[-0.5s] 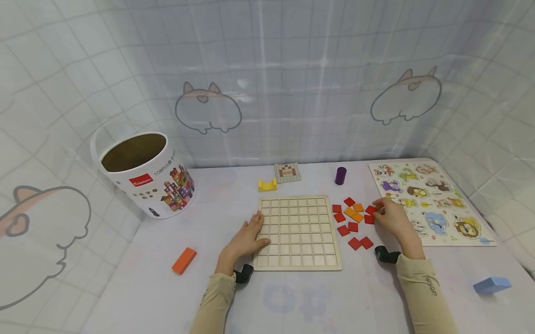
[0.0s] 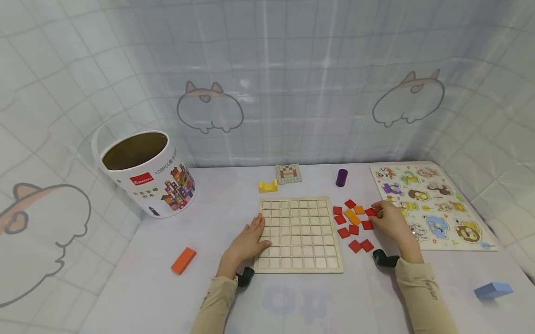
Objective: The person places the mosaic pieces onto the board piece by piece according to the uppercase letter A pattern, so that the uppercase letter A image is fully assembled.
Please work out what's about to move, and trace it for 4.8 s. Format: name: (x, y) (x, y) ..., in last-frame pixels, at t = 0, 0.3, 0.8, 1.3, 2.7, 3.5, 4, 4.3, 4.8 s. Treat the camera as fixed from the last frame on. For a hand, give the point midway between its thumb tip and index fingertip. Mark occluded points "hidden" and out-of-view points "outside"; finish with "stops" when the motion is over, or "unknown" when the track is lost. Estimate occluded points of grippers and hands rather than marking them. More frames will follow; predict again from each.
red square mosaic tile: (370, 212) (368, 211) (368, 204) (344, 199) (295, 204) stops
right hand: (365, 214) (365, 214) (364, 208) (341, 200) (290, 205) (288, 206) (318, 192) (343, 188) (353, 197)

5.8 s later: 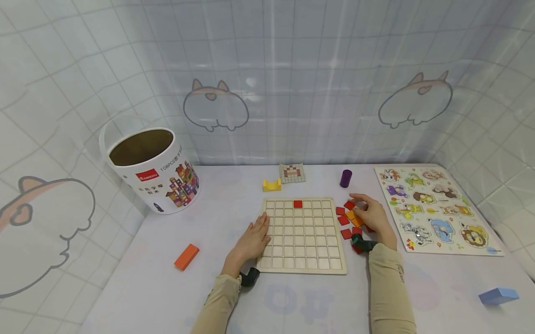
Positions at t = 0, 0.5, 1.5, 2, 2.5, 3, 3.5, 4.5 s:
red square mosaic tile: (349, 205) (349, 205) (328, 199) (300, 206) (290, 212) stops
right hand: (347, 203) (345, 205) (322, 201) (294, 208) (282, 214) (281, 214) (281, 215) (302, 201)

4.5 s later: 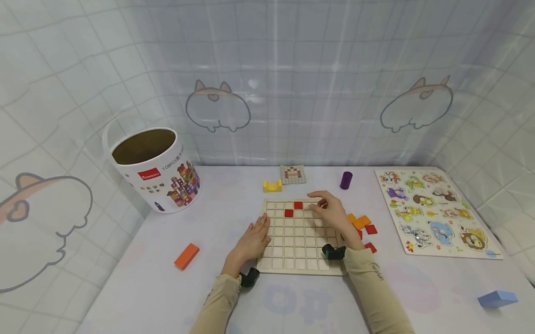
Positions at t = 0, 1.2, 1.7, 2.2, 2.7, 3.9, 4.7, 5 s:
red square mosaic tile: (371, 247) (370, 248) (369, 244) (366, 232) (348, 219) (309, 212) stops
right hand: (302, 202) (358, 240) (365, 248) (362, 236) (345, 222) (303, 214) (303, 213) (314, 206)

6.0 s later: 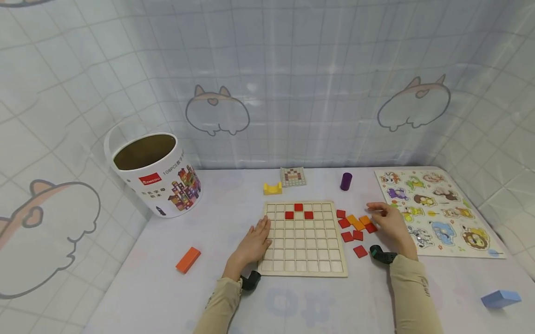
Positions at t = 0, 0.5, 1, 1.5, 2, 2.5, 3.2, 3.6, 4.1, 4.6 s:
orange square mosaic tile: (364, 220) (363, 219) (361, 219) (358, 215) (358, 212) (344, 209) (319, 214) (298, 223) (291, 230) (290, 233)
right hand: (365, 212) (361, 218) (355, 219) (355, 216) (356, 213) (341, 210) (315, 216) (294, 225) (285, 232) (284, 237)

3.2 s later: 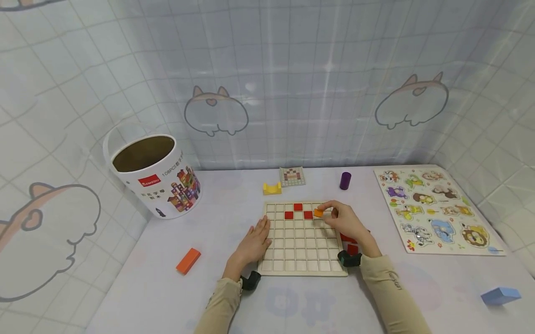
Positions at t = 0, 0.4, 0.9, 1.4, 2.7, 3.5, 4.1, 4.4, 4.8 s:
orange square mosaic tile: (318, 213) (298, 223) (290, 230) stops
right hand: (315, 215) (294, 225) (285, 232) (284, 237) (310, 212) (342, 206) (345, 211) (346, 210) (348, 208)

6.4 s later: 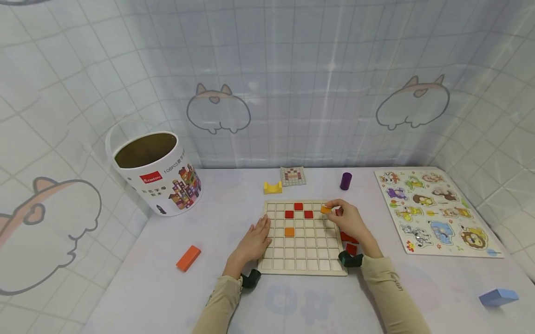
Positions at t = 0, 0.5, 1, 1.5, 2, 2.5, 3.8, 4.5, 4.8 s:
orange square mosaic tile: (326, 211) (309, 219) (301, 228) (299, 232) stops
orange square mosaic tile: (352, 226) (352, 226) (352, 226) (352, 226) (352, 226) hidden (352, 225) (351, 217) (346, 213)
right hand: (320, 212) (303, 223) (295, 231) (293, 235) (300, 227) (330, 211) (347, 226) (348, 221) (346, 217)

